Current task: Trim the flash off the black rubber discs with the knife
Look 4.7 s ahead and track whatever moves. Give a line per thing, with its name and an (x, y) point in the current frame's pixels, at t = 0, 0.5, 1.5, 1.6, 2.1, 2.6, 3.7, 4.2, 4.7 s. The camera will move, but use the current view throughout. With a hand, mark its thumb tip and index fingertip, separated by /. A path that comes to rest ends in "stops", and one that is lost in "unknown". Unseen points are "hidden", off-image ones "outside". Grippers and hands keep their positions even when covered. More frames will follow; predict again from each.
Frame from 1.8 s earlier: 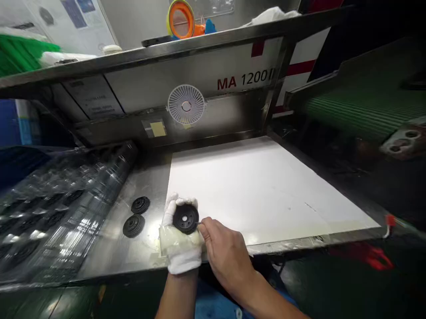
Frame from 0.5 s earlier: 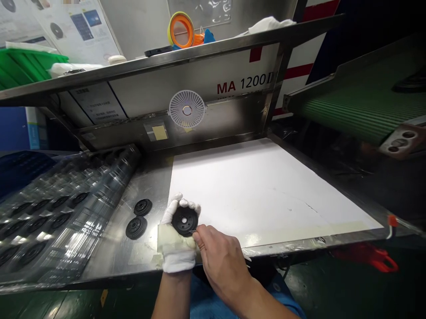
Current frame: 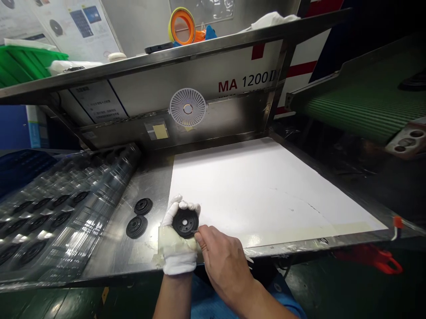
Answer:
black rubber disc: (186, 222) (187, 225) (183, 225) (181, 225) (184, 237) (187, 245) (189, 260) (192, 256) (191, 253)
white utility knife: (195, 232) (199, 232) (214, 259) (224, 254) hidden hidden (250, 231) (247, 239) (246, 254)
left hand: (179, 204)/(177, 198) (182, 204)/(183, 200) (175, 206)/(178, 200) (174, 207)/(177, 199) (174, 215)/(184, 202) (179, 225)/(189, 219) (180, 232)/(202, 233) (185, 228)/(193, 228) (179, 241)/(180, 230)
right hand: (198, 235)/(200, 243) (204, 234)/(204, 242) (207, 268)/(219, 269) (220, 266)/(218, 253) unknown

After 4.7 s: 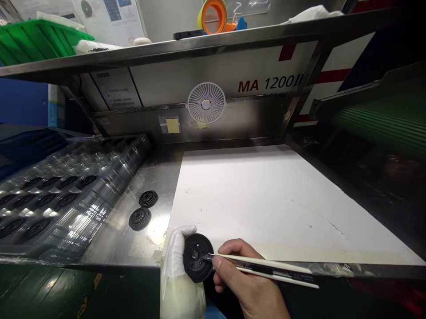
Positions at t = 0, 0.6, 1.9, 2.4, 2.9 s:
black rubber disc: (198, 257) (197, 256) (198, 254) (198, 245) (202, 247)
white utility knife: (262, 269) (255, 264) (249, 252) (253, 239) (253, 246)
left hand: (186, 242)/(187, 230) (187, 242)/(188, 231) (188, 248)/(190, 233) (207, 232)/(203, 226) (196, 233)/(200, 229)
right hand: (215, 251)/(220, 259) (212, 247)/(216, 255) (213, 242)/(215, 250) (226, 233)/(225, 239) (225, 238)/(222, 240)

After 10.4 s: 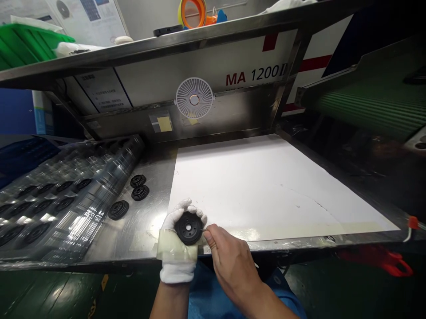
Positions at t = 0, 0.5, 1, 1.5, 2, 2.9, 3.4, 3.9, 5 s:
black rubber disc: (189, 228) (190, 229) (190, 228) (188, 229) (188, 227) (188, 227) (188, 229) (190, 232) (180, 227)
white utility knife: (203, 230) (204, 230) (202, 236) (201, 236) (198, 240) (201, 233) (203, 234) (204, 236) (222, 233)
left hand: (183, 209)/(186, 202) (183, 212)/(187, 199) (184, 211)/(189, 198) (182, 209)/(178, 202) (185, 212)/(179, 201) (180, 207)/(180, 203) (182, 211)/(186, 201) (184, 214)/(190, 201) (174, 210)/(176, 201)
right hand: (208, 233)/(208, 244) (208, 234)/(208, 245) (207, 237)/(206, 247) (206, 238)/(205, 249) (204, 240)/(203, 251) (205, 239)/(204, 250) (208, 238)/(208, 248) (208, 240)/(208, 251) (225, 242)/(212, 222)

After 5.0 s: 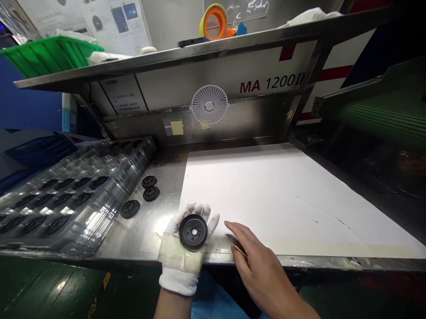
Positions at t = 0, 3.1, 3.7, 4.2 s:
black rubber disc: (193, 232) (148, 214) stops
black rubber disc: hidden (187, 223) (209, 229) (208, 231)
white utility knife: (235, 243) hidden (221, 237) (222, 233)
left hand: (187, 214)/(189, 205) (187, 206)/(187, 203) (204, 208)/(205, 206) (204, 211)/(204, 203)

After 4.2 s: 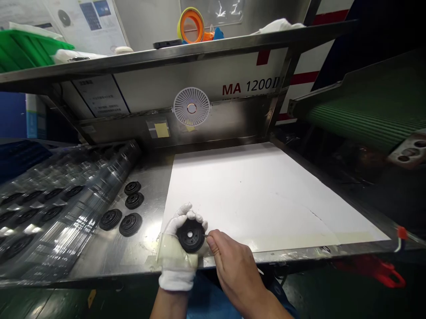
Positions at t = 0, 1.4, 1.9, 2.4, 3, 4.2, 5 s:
black rubber disc: (190, 236) (191, 227) (190, 228) (190, 232) (191, 235) (192, 238) (189, 236)
white utility knife: (206, 237) hidden hidden (204, 234) (205, 242) (208, 242) (200, 252)
left hand: (187, 216)/(187, 207) (183, 207)/(184, 204) (182, 209)/(184, 205) (181, 212)/(185, 208) (185, 213)/(185, 208) stops

